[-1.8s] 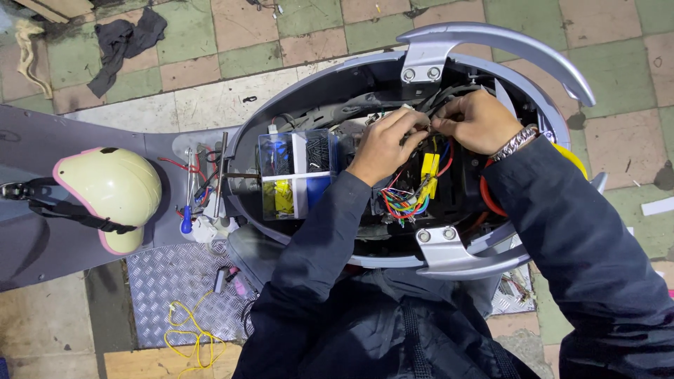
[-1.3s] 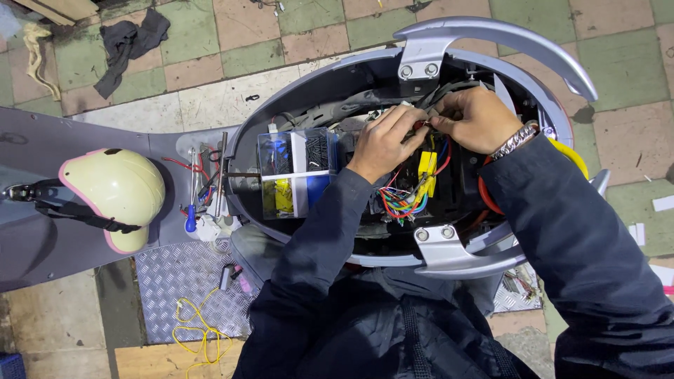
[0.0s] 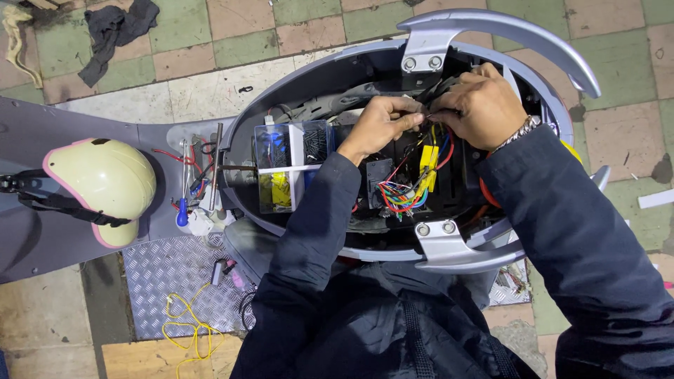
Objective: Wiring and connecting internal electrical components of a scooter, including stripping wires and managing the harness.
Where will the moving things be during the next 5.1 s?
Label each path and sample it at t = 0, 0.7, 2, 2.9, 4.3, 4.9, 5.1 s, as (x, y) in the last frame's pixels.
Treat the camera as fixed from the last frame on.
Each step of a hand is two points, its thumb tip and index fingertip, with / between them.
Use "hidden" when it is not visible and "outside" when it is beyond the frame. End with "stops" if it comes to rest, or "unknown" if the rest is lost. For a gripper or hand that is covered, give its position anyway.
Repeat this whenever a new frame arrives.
thin red harness wire: (427, 114) (423, 116) (423, 115) (417, 122) stops
left hand: (423, 118)/(426, 112) (418, 118)/(422, 115) (418, 106)/(421, 108) (409, 129)/(414, 102) (418, 129)/(413, 113) (410, 132)/(413, 113) (416, 124)/(414, 119)
right hand: (430, 116)/(434, 107) (427, 120)/(430, 112) (421, 120)/(429, 113) (421, 127)/(421, 121) stops

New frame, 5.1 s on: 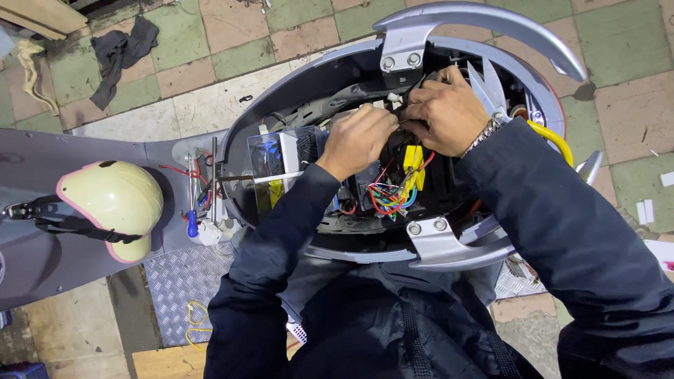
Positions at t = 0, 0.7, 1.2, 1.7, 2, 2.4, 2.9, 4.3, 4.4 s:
scissors with red and yellow handles: (499, 115) (499, 115) (499, 122) (433, 183) (426, 166) (421, 159) (417, 147) (417, 146) (428, 147)
thin red harness wire: (399, 124) (400, 122) (401, 127) (398, 125) (394, 125) (390, 124) (393, 123) (390, 122) (370, 128)
left hand: (396, 124)/(395, 119) (394, 125)/(396, 123) (396, 129)/(395, 129) (394, 131)/(393, 131) (389, 130)/(389, 127) (386, 127)/(386, 126) (390, 128)/(389, 128) (386, 121)/(387, 120) (342, 97)/(351, 103)
right hand: (404, 124)/(406, 120) (405, 129)/(408, 115) (491, 183)/(522, 122) (438, 197)/(444, 227) (412, 168)/(420, 190) (409, 158)/(418, 192) (404, 143)/(408, 173) (409, 148)/(410, 180) (427, 152)/(430, 184)

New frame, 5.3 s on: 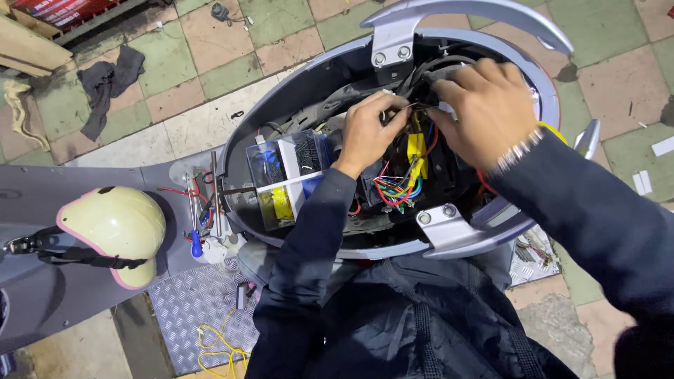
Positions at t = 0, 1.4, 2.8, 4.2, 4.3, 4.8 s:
white plastic connector with short wires: (447, 106) hidden hidden (432, 62) stops
left hand: (405, 109)/(407, 106) (414, 106)/(414, 103) (409, 110)/(410, 107) (411, 94)/(410, 94) (410, 96)/(409, 94) (416, 96)/(416, 92)
right hand: (430, 112)/(440, 87) (432, 97)/(434, 99) (438, 111)/(426, 90) (416, 79)/(421, 75) stops

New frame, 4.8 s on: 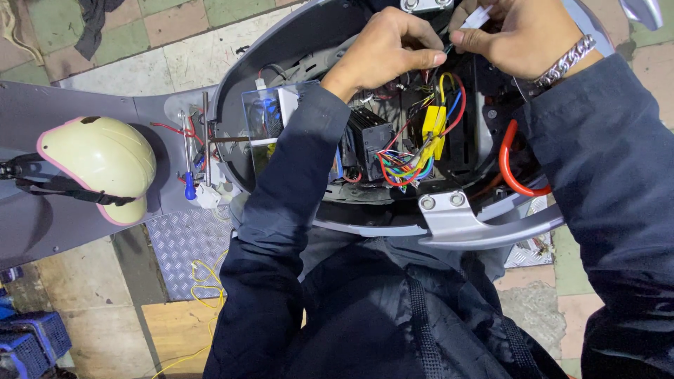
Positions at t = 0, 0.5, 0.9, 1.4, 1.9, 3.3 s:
left hand: (445, 60)/(445, 55) (446, 63)/(441, 59) (437, 72)/(434, 69) (448, 62)/(446, 60) (444, 63)/(444, 64) (432, 69)/(434, 70)

